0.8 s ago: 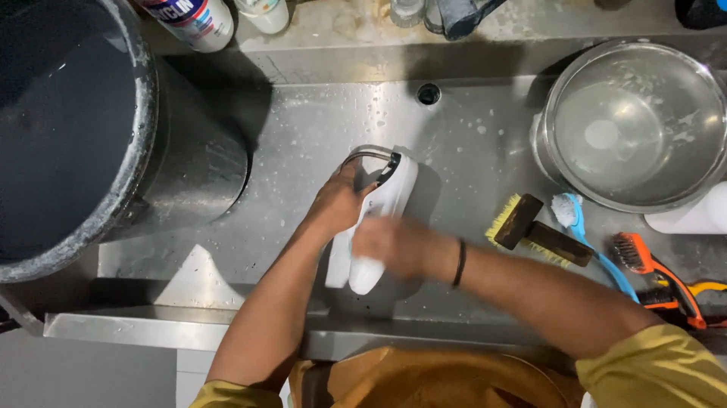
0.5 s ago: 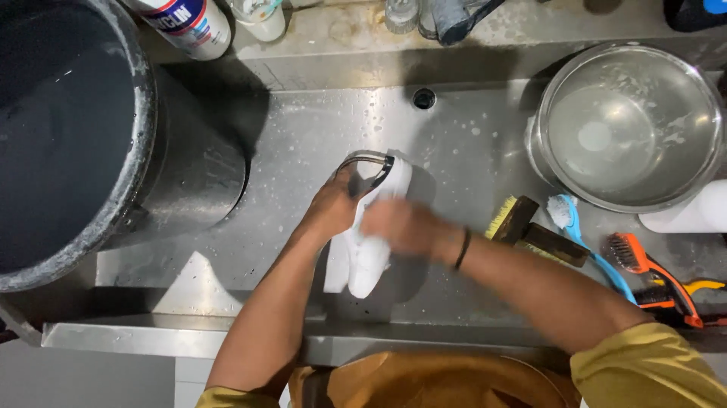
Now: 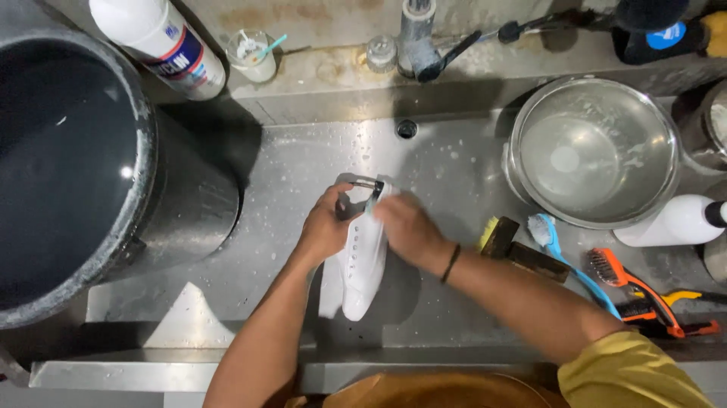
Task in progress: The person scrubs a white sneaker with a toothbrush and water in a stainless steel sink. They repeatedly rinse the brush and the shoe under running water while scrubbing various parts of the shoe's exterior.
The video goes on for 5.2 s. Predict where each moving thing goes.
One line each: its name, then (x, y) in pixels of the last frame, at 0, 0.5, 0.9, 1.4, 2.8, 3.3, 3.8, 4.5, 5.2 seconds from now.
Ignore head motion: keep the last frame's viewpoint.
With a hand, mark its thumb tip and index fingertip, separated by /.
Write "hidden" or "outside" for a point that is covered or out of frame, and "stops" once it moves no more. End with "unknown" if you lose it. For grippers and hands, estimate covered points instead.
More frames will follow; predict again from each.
white sneaker: (365, 252) (353, 275) (365, 260) (364, 278) (357, 262) (347, 264) (345, 245) (317, 237) (339, 220)
small teal scrubbing pad: (373, 204) (371, 194) (380, 221) (365, 234) (341, 222) (366, 222) hidden hidden (503, 298)
black plastic shoe tree: (361, 182) (361, 213) (369, 244) (359, 257) (354, 247) (341, 246) (337, 235) (307, 226) (284, 207)
left hand: (362, 209)/(348, 187) (355, 212)/(356, 230) (366, 256)/(369, 270) (349, 261)/(355, 272) (346, 255)/(352, 266) (338, 257)/(348, 266) (323, 239)/(334, 256) (297, 231)/(318, 245) (280, 216)/(292, 222)
right hand: (385, 205)/(381, 211) (382, 199)/(373, 190) (395, 228)/(388, 218) (389, 239)/(371, 239) (367, 230)/(351, 231) (374, 231)/(362, 231) (362, 224)/(355, 226) (342, 222)/(331, 228) (503, 291)/(507, 296)

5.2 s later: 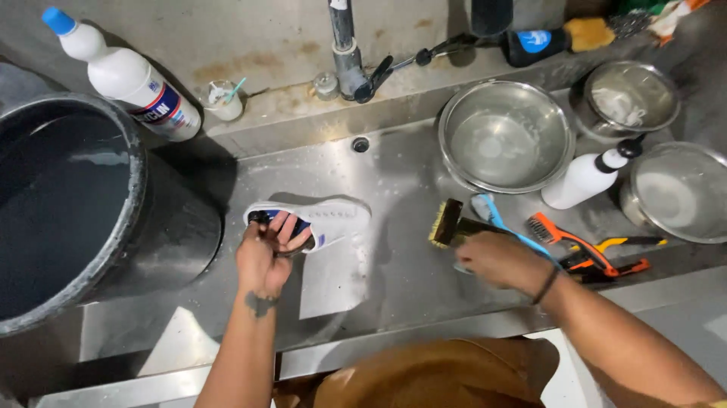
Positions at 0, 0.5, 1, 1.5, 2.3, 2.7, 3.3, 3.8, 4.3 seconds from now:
white sneaker: (311, 222) (373, 187) (368, 184) (377, 143) (358, 153) (356, 154) (339, 187) (320, 221) (340, 220)
small teal scrubbing pad: (463, 266) (505, 267) (505, 267) (505, 267) (505, 267) (505, 267) hidden hidden hidden
black plastic shoe tree: (261, 216) (335, 185) hidden hidden (403, 179) (400, 183) (392, 172) (348, 196) (382, 177)
left hand: (258, 225)/(270, 229) (327, 187)/(334, 184) (397, 199)/(398, 151) (399, 132)/(357, 102) (343, 123)/(323, 130) (344, 125)/(318, 121) (314, 227)/(301, 196) (317, 206)/(308, 180) (324, 192)/(326, 183)
right hand: (462, 260)/(467, 264) (472, 118)/(471, 118) (466, 109)/(463, 110) (448, 105)/(445, 110) (438, 103)/(433, 100) (414, 127)/(399, 129) (388, 191)/(387, 182) (370, 214)/(352, 187) (398, 190)/(396, 188)

